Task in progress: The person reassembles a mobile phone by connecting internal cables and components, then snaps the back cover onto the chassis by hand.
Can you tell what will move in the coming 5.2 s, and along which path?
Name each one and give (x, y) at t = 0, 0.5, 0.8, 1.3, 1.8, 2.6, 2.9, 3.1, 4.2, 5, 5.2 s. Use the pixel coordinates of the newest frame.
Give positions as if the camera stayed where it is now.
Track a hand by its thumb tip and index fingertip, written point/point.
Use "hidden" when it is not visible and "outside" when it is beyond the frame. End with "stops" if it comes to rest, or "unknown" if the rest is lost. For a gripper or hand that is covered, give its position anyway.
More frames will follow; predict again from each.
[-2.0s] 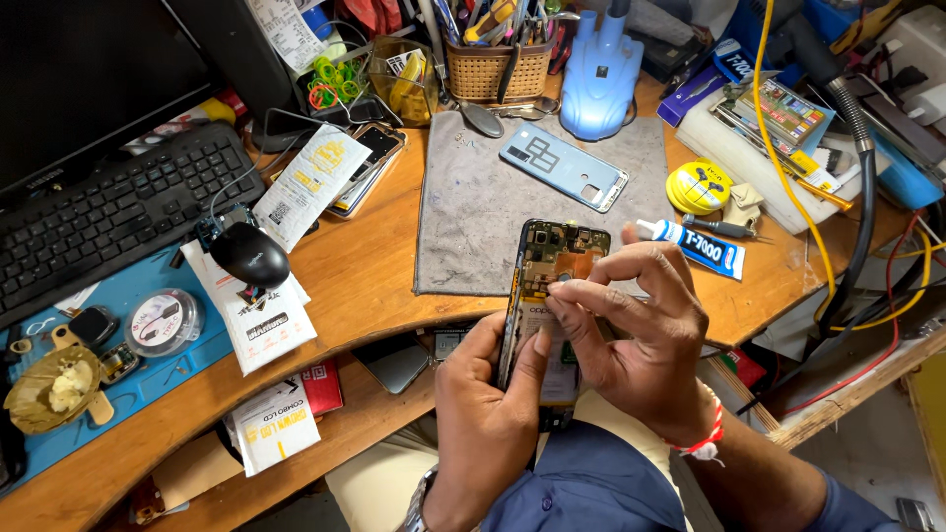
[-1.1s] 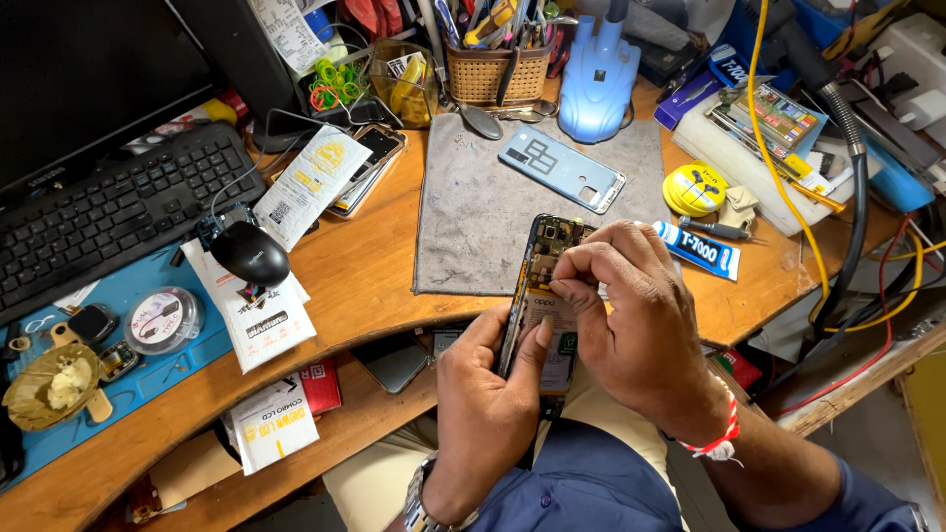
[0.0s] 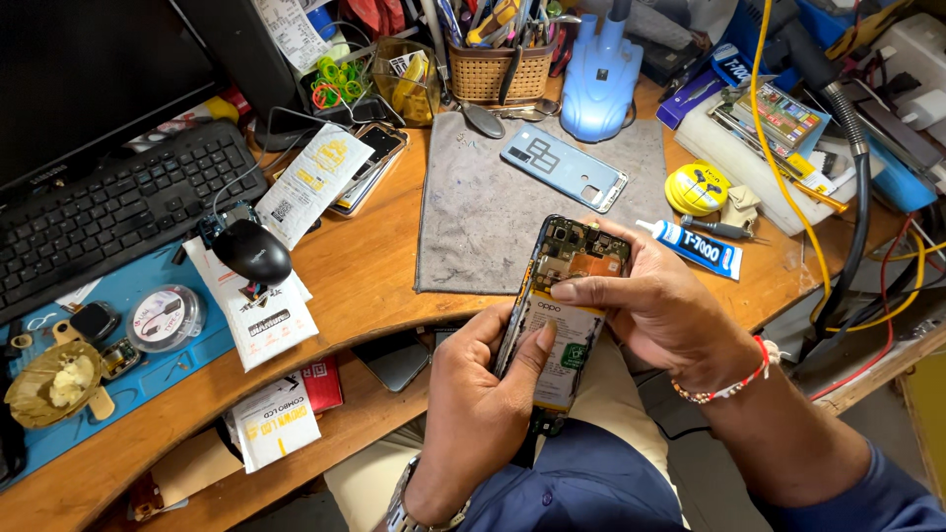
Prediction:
opened smartphone chassis: (562, 322) (564, 321) (562, 320) (564, 327) (558, 345) (550, 364) (550, 363) (550, 363) (499, 269) (491, 227) (493, 227)
yellow-edged phone battery: (560, 350) (561, 349) (559, 348) (558, 353) (552, 369) (543, 389) (543, 388) (545, 388) (504, 281) (494, 238) (495, 238)
left hand: (551, 330)/(555, 324) (553, 328)/(558, 322) (551, 328)/(556, 322) (549, 331)/(554, 314) (544, 328)/(542, 313) (540, 332)/(537, 328) (536, 326)/(532, 326) (539, 326)/(535, 325) (446, 222)/(520, 217) (450, 184)/(511, 185) (453, 185)/(513, 190)
right hand: (567, 287)/(552, 238) (575, 275)/(574, 225) (573, 277)/(572, 225) (566, 284)/(566, 232) (562, 302)/(557, 267) (554, 325)/(542, 272) (554, 325)/(539, 274) (559, 310)/(533, 271) (528, 242)/(526, 216) (516, 200)/(516, 191) (514, 201)/(510, 191)

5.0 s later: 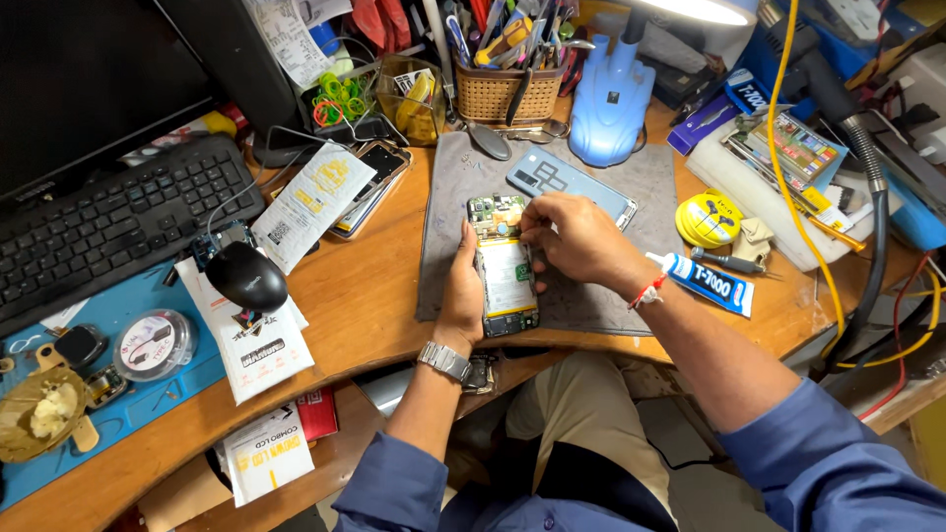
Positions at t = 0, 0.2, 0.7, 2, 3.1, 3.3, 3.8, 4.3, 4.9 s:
yellow-edged phone battery: (507, 278) (508, 277) (509, 279) (503, 282) (510, 284) (510, 286) (503, 283) (503, 288) (573, 269)
left hand: (462, 221)/(525, 223) (465, 222)/(527, 228) (466, 225)/(527, 232) (452, 238)/(504, 227) (452, 238)/(493, 224) (453, 240)/(501, 229) (453, 240)/(494, 226) (451, 244)/(495, 229) (450, 238)/(508, 231)
right hand: (530, 239)/(530, 230) (528, 240)/(525, 229) (533, 238)/(531, 234) (529, 257)/(537, 231) (526, 241)/(522, 234) (529, 258)/(530, 236) (503, 285)/(526, 252) (491, 279)/(521, 248) (553, 272)/(566, 234)

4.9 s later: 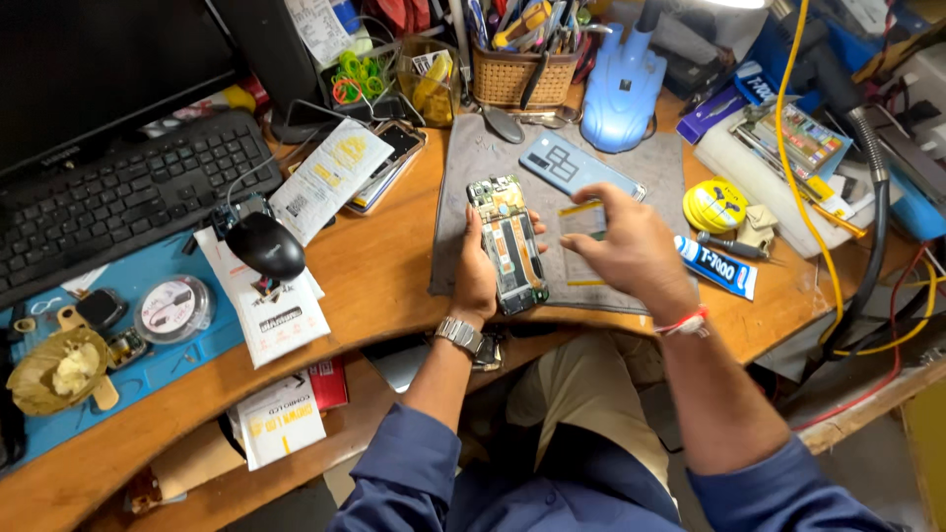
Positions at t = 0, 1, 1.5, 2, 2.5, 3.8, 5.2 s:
opened smartphone chassis: (507, 245) (530, 255) stops
yellow-edged phone battery: (585, 244) hidden hidden hidden hidden hidden (615, 250)
left hand: (466, 212)/(522, 208) (513, 227)/(533, 228) (522, 227)/(543, 232) (526, 228)/(545, 234) (523, 228)/(543, 235) (526, 226)/(546, 230) (515, 222)/(541, 229)
right hand: (566, 246)/(580, 210) (545, 244)/(532, 221) (550, 249)/(532, 225) (553, 250)/(533, 225) (551, 253)/(537, 219) (539, 223)/(542, 198) (530, 222)/(541, 196)

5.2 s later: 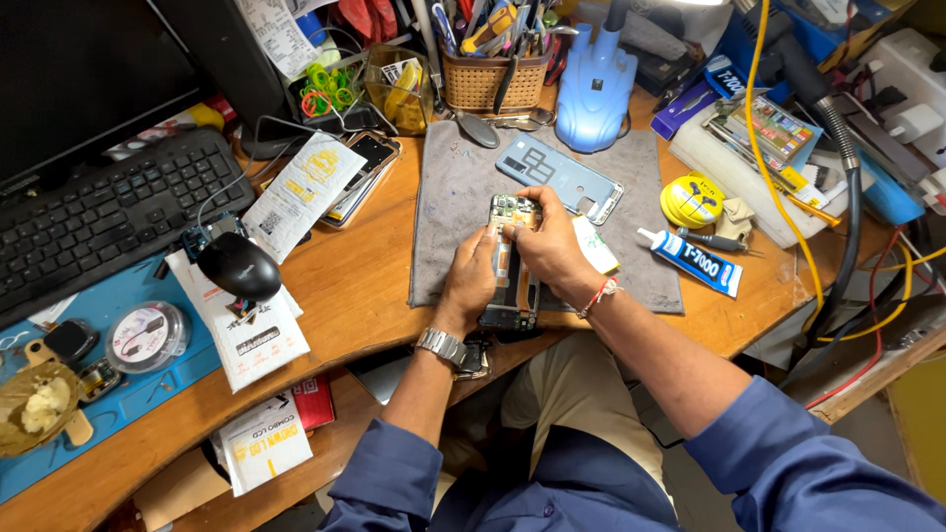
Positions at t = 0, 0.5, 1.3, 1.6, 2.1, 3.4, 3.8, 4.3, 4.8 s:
opened smartphone chassis: (513, 263) (509, 259) (510, 251) stops
yellow-edged phone battery: (594, 245) (594, 245) (594, 245) (594, 245) (594, 245) (519, 259) (521, 262) stops
left hand: (490, 228)/(518, 233) (480, 226)/(508, 226) (514, 244)/(511, 223) (514, 243)/(512, 223) (511, 242)/(508, 223) (499, 235)/(503, 214) (512, 233)/(508, 217) (513, 236)/(507, 217) (518, 238)/(505, 219)
right hand: (506, 227)/(515, 200) (531, 208)/(531, 184) (531, 218)/(535, 187) (516, 215)/(523, 189) (550, 207)/(565, 184) (535, 250)/(535, 247) (535, 246)/(541, 210) (533, 250)/(543, 218) (526, 269)/(533, 205)

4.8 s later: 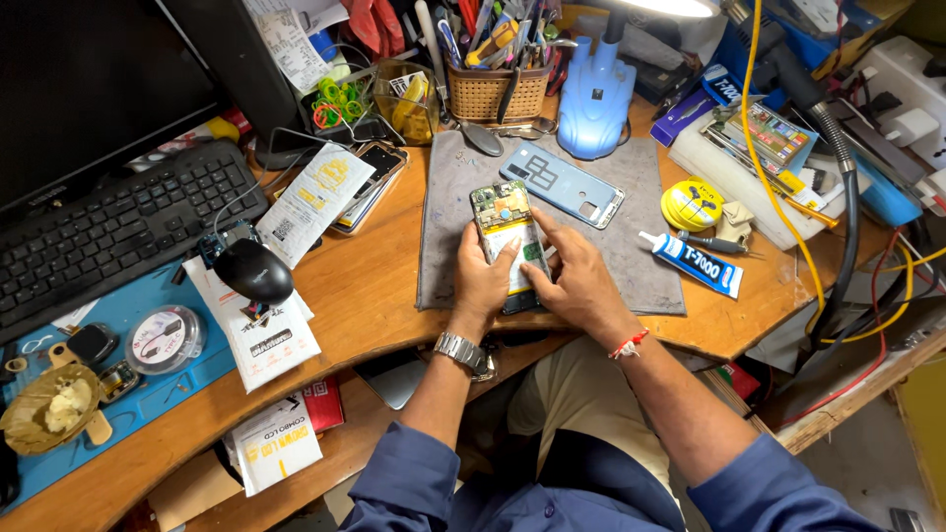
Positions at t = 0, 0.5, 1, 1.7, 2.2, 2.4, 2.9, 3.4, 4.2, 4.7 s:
opened smartphone chassis: (511, 247) (514, 253) (515, 254) (517, 254) (511, 249) (504, 246) (515, 241) (523, 259) stops
yellow-edged phone battery: (516, 257) (515, 262) (518, 265) (518, 264) (515, 261) (508, 256) (530, 245) (533, 259) stops
left hand: (518, 240)/(506, 222) (520, 243)/(509, 225) (520, 245)/(507, 227) (521, 244)/(509, 225) (514, 240)/(503, 224) (462, 222)/(495, 210) (442, 220)/(465, 221) (476, 253)/(464, 258) (487, 266)/(493, 247) (484, 262)/(479, 229)
right hand: (527, 269)/(532, 207) (524, 269)/(528, 217) (545, 228)/(540, 210) (526, 217)/(526, 217) (534, 205)/(533, 197) (513, 256)/(544, 201) (548, 283)/(542, 186) (556, 292)/(545, 210) (568, 218)/(580, 167) (582, 186)/(578, 174)

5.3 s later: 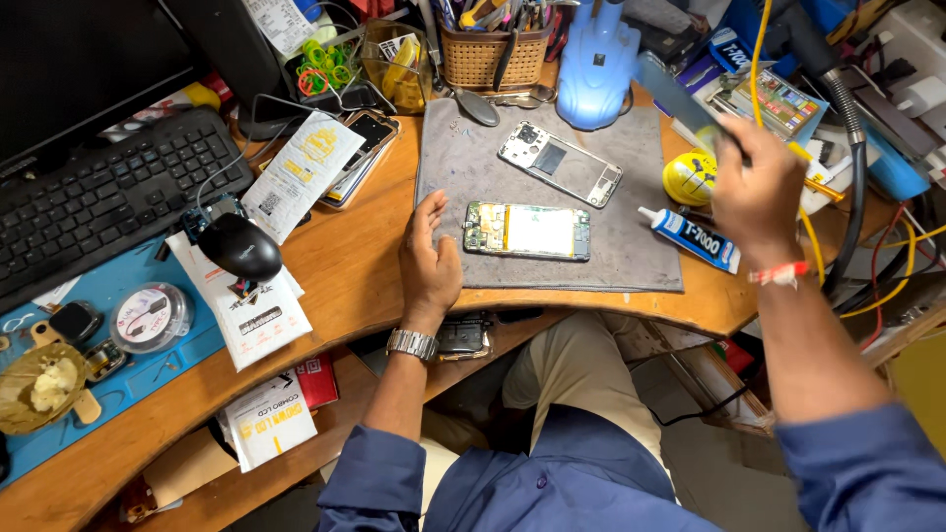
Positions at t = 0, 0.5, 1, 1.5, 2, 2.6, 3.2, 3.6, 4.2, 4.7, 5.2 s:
opened smartphone chassis: (526, 232) (526, 232) (526, 232) (525, 230) (530, 222) (526, 210) (518, 206) (526, 202) (527, 209) (536, 192) (528, 217)
light blue phone back cover: (689, 108) (534, 284) (371, 253) stops
left hand: (438, 237)/(438, 193) (457, 250)/(450, 224) (325, 253)/(305, 241) (383, 261)/(350, 231) (503, 224)/(501, 206) (508, 204)/(498, 186) (509, 189)/(507, 176) (507, 188)/(505, 182) (503, 196)/(502, 192) (541, 209)/(514, 186) (546, 220)/(514, 186)
right hand: (719, 144)/(710, 128) (592, 305)/(566, 292) (582, 219)/(586, 191) (545, 261)/(538, 211) (557, 228)/(546, 220) (548, 206)/(541, 187) (539, 201)/(516, 179) (543, 198)/(542, 170) (542, 210)/(541, 184) (540, 218)/(549, 204) (552, 173)/(543, 172)

